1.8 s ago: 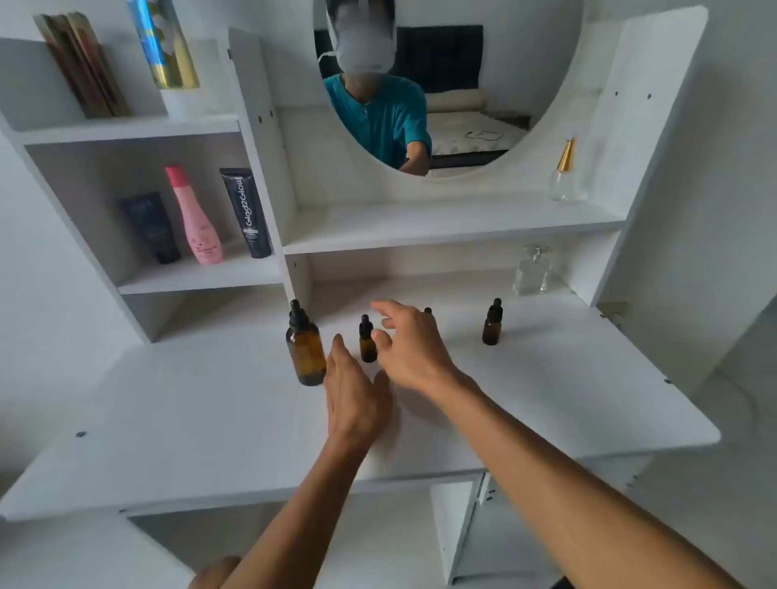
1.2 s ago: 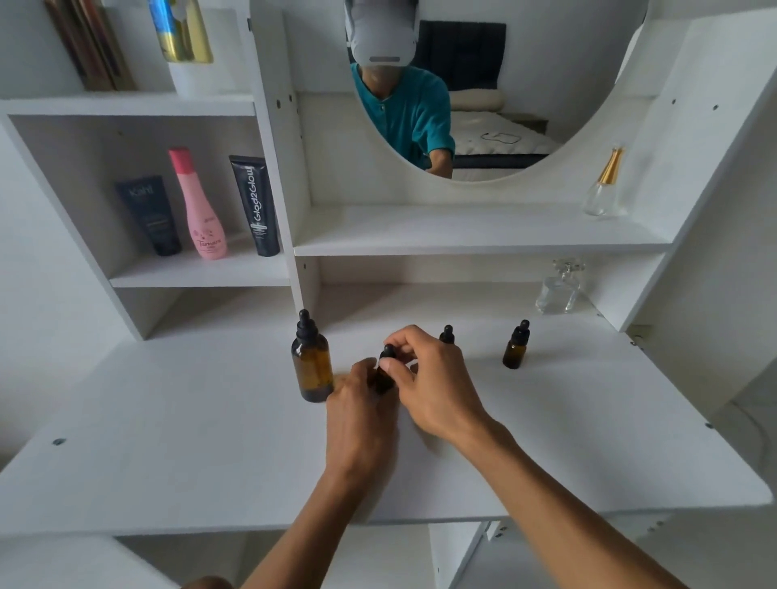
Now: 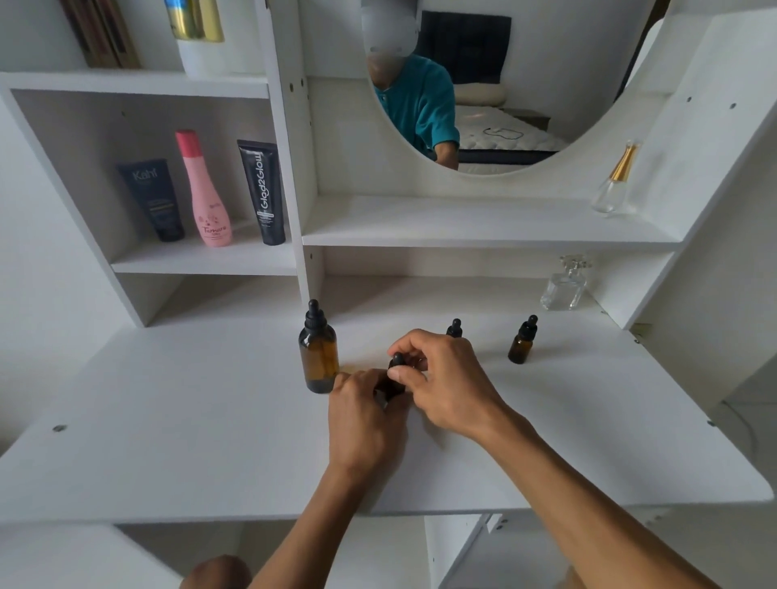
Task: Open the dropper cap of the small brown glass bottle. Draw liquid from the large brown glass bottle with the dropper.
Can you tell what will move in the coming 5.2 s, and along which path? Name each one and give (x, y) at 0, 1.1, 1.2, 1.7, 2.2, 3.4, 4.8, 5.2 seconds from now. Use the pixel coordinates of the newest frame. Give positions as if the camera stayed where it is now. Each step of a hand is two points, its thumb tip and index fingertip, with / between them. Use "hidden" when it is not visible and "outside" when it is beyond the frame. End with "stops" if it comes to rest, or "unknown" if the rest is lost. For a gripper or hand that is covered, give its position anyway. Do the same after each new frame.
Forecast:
small black dropper cap: (398, 363) (401, 367) (401, 367) (401, 362) (450, 364) (440, 388) stops
left hand: (401, 392)/(400, 402) (407, 390)/(403, 398) (410, 389)/(404, 397) (413, 387)/(406, 394) (412, 390)/(402, 390) (368, 413)/(351, 405) (338, 361)/(324, 343) (340, 360)/(321, 340)
right hand: (393, 367)/(391, 355) (389, 376)/(388, 350) (384, 376)/(391, 352) (391, 375)/(389, 349) (439, 369)/(445, 346) (434, 404)/(461, 358) (300, 325)/(309, 304) (301, 330)/(305, 295)

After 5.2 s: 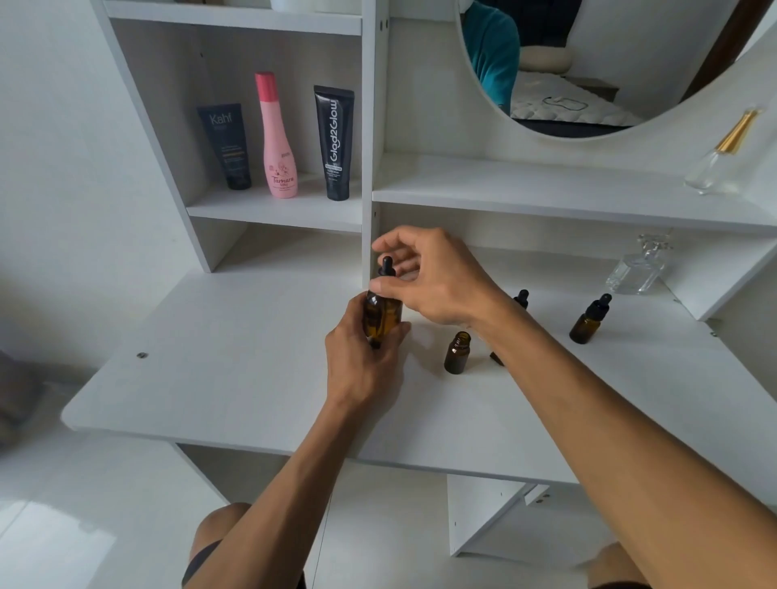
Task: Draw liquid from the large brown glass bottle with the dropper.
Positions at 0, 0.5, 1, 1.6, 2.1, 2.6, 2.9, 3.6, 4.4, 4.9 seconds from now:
large black dropper cap with glass pipette: (387, 270) (387, 268) (386, 267) (387, 267) (400, 214) (400, 202) (401, 199) (391, 225) (401, 210) (469, 186)
right hand: (371, 284)/(375, 250) (381, 281)/(377, 250) (368, 281)/(377, 251) (365, 287)/(376, 265) (388, 228)/(390, 205) (398, 173)/(394, 179) (400, 169)/(395, 178) (386, 197)/(386, 212) (401, 179)/(398, 193) (480, 153)/(468, 164)

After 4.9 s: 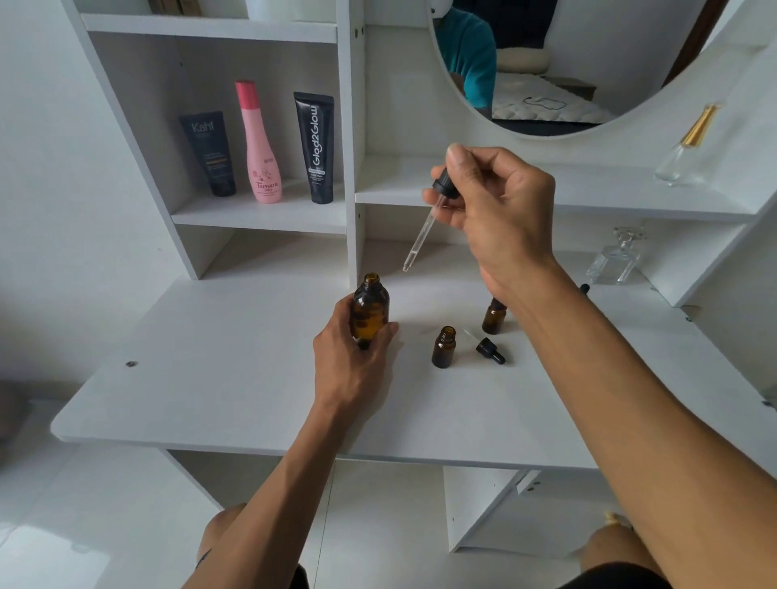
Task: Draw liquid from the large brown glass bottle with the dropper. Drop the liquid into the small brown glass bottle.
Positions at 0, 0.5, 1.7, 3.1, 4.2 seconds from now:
large black dropper cap with glass pipette: (447, 185) (496, 244) (473, 267) (391, 189) (376, 229)
right hand: (455, 153)/(445, 164) (502, 214)/(494, 223) (476, 238)/(472, 251) (397, 156)/(388, 168) (378, 201)/(370, 215)

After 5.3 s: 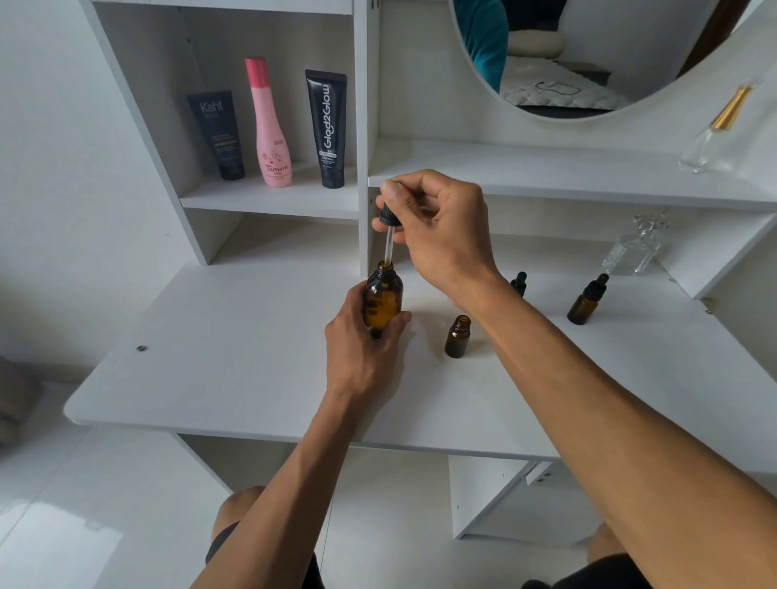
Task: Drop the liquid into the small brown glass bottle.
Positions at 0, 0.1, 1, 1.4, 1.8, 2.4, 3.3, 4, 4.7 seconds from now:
large black dropper cap with glass pipette: (391, 215) (393, 207) (497, 210) (506, 238) (498, 245) (491, 249) (491, 244) (401, 181) (392, 212)
right hand: (391, 185)/(384, 197) (393, 176)/(388, 186) (505, 176)/(494, 185) (513, 204)/(504, 213) (502, 211)/(497, 219) (496, 216)/(490, 225) (497, 211)/(490, 223) (400, 142)/(397, 158) (390, 179)/(389, 198)

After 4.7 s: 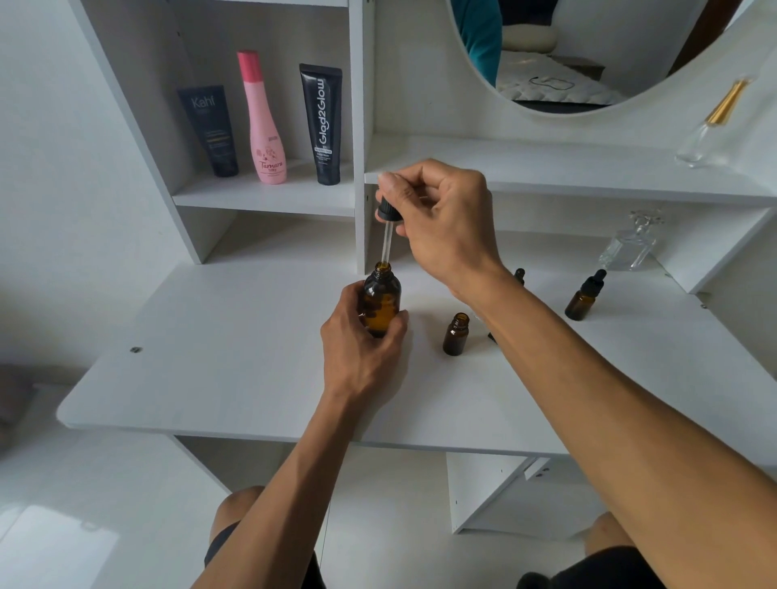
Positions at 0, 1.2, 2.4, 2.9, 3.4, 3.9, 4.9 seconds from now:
large black dropper cap with glass pipette: (390, 209) (436, 161) (498, 245) (489, 250) (487, 251) (486, 249) (407, 167)
right hand: (388, 176)/(387, 195) (445, 121)/(436, 137) (505, 212)/(502, 222) (496, 219)/(490, 231) (494, 218)/(488, 234) (492, 215)/(488, 233) (410, 126)/(409, 142)

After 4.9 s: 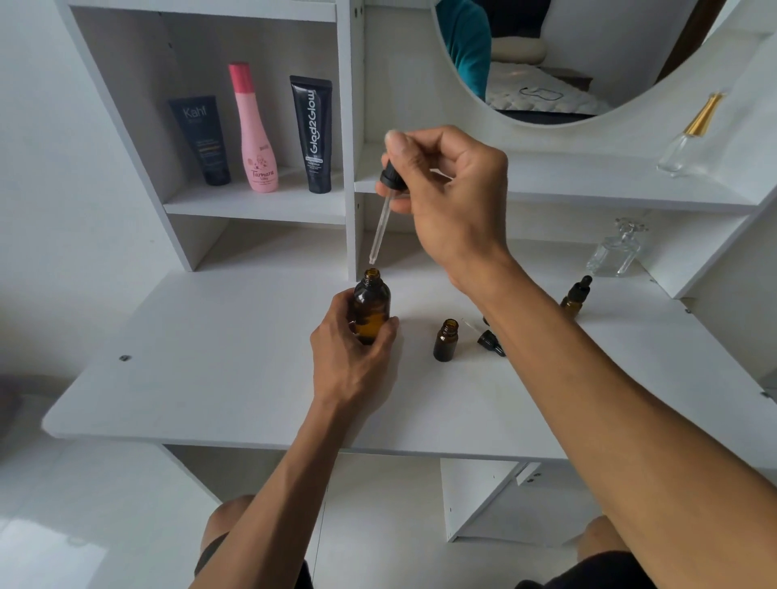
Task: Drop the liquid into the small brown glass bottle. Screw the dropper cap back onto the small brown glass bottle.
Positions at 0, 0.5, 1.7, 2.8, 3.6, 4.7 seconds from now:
small black dropper cap: (489, 342) hidden hidden (498, 313) (457, 303) (452, 320)
large black dropper cap with glass pipette: (393, 176) (379, 229) (371, 267) stops
left hand: (391, 318)/(371, 295) (391, 318)/(369, 293) (396, 318)/(346, 277) (459, 344)/(446, 332) (459, 345)/(449, 339) (458, 341)/(453, 343)
right hand: (396, 137)/(395, 152) (373, 201)/(376, 212) (409, 236)/(413, 242) (490, 320)/(494, 303) (448, 312)/(448, 292) (443, 329)/(442, 297)

